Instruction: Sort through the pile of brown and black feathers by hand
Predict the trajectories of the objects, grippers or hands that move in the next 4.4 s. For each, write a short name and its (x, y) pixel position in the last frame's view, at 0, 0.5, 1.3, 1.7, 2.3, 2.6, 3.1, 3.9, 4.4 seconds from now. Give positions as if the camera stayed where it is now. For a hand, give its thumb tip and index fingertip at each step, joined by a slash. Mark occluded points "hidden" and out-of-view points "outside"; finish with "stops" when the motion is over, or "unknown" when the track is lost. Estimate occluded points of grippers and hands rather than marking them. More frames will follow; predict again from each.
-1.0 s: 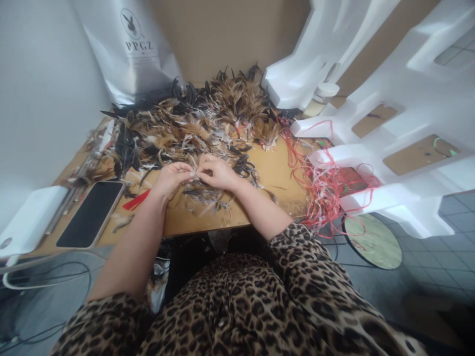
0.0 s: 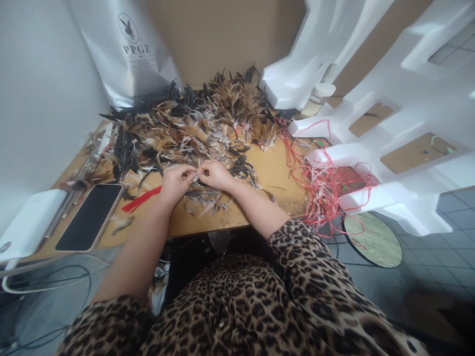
fanned brown feather bundle: (196, 169) (195, 167) (196, 163) (198, 162) (197, 160) (195, 152) (210, 141) stops
left hand: (194, 175)/(196, 172) (191, 172)/(194, 172) (190, 172)/(193, 173) (190, 174)/(193, 175) (197, 169)/(193, 168) (198, 165)/(194, 162) (212, 156)/(209, 152) (212, 162)/(209, 160) (209, 156)/(206, 154)
right hand: (200, 175)/(199, 178) (199, 171)/(196, 169) (203, 168)/(201, 169) (207, 167)/(206, 168) (204, 168)/(202, 169) (208, 155)/(207, 153) (213, 152)/(216, 154) stops

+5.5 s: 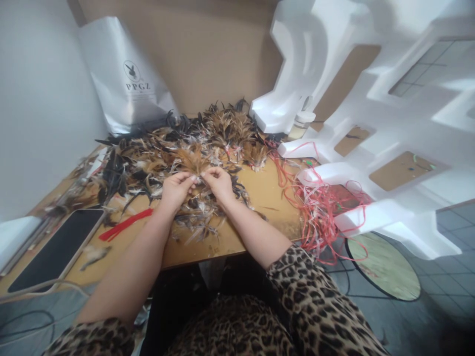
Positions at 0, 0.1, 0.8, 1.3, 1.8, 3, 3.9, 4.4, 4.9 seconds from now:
fanned brown feather bundle: (196, 164) (196, 164) (197, 163) (198, 164) (194, 165) (195, 165) (197, 165) (271, 148) (268, 150)
right hand: (201, 173)/(206, 175) (202, 173)/(205, 175) (201, 176)/(201, 178) (202, 177)/(201, 179) (198, 176)/(199, 176) (198, 174)/(203, 179) (198, 174)/(203, 179) (270, 153)/(271, 158) (272, 156)/(274, 158)

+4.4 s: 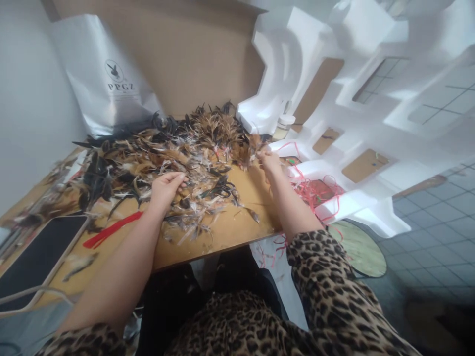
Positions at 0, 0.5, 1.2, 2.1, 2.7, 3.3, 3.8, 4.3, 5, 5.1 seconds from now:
fanned brown feather bundle: (258, 147) (255, 150) (248, 156) stops
small brown and black feather bunch: hidden hidden hidden hidden hidden hidden (179, 166) (182, 168) (188, 170) (188, 171)
left hand: (186, 176)/(186, 176) (188, 177)/(188, 177) (200, 185)/(200, 167) (172, 177)/(177, 170) (171, 179)/(174, 172) (180, 179)/(181, 174) (171, 172)/(167, 162) unknown
right hand: (257, 153)/(258, 158) (259, 156)/(260, 157) (195, 144)/(196, 137) (198, 157)/(196, 159) (192, 180)/(195, 179) (195, 172)/(197, 175) (197, 173)/(198, 176) (201, 175)/(202, 179) (193, 173)/(195, 175) (193, 172)/(195, 174)

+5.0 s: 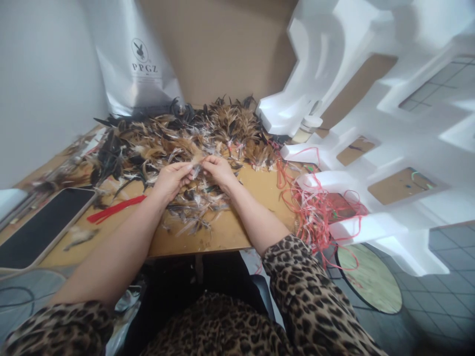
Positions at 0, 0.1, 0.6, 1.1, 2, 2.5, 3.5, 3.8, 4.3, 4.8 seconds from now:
small brown and black feather bunch: (197, 161) (197, 162) (193, 155) (192, 154) (183, 154) (188, 159) (198, 176) (177, 151) (179, 151) (190, 164)
left hand: (193, 168)/(194, 167) (194, 168)/(195, 167) (189, 164)/(190, 163) (185, 162)/(187, 163) (179, 161)/(179, 161) (184, 165)/(186, 164) (194, 182)/(194, 182) (178, 161)/(178, 161) (181, 163)/(180, 161) (186, 171)/(187, 170)
right hand: (201, 164)/(203, 167) (202, 163)/(203, 166) (204, 157)/(202, 157) (201, 164)/(203, 160) (199, 177)/(201, 178) (194, 177)/(196, 179) (198, 164)/(202, 167) (190, 182)/(189, 181) (186, 185)/(185, 187) (196, 165)/(200, 167)

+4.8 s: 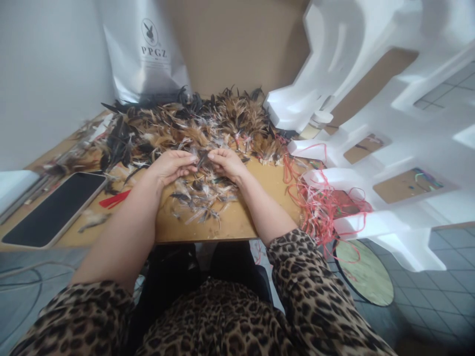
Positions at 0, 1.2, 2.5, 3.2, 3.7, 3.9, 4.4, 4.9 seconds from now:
small brown and black feather bunch: (200, 154) (201, 154) (192, 142) (202, 154) (200, 148) stops
right hand: (208, 155)/(210, 158) (201, 159)/(204, 159) (196, 187)/(192, 183) (211, 148)/(214, 147) (211, 148)/(213, 147) (214, 147)/(217, 147) (210, 148)/(213, 148) (210, 148)/(213, 148)

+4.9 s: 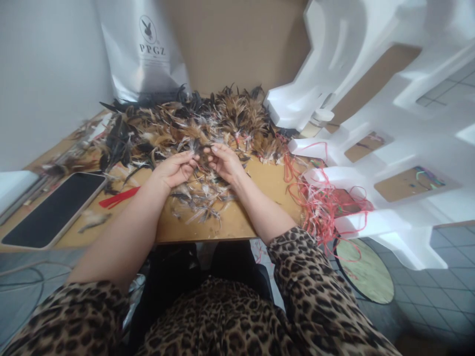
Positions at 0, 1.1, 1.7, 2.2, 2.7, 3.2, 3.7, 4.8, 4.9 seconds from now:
left hand: (195, 157)/(195, 153) (193, 150)/(190, 151) (199, 158)/(200, 156) (202, 159)/(204, 158) (193, 151)/(192, 151) (195, 153)/(193, 153) (201, 158)/(199, 157) (202, 161)/(202, 158) (202, 162)/(202, 159)
right hand: (210, 147)/(213, 148) (206, 147)/(206, 153) (203, 150)/(210, 159) (203, 150)/(209, 158) (216, 162)/(218, 165) (214, 157)/(216, 161) (209, 151)/(217, 155) (203, 155)/(211, 160) (203, 155)/(210, 160)

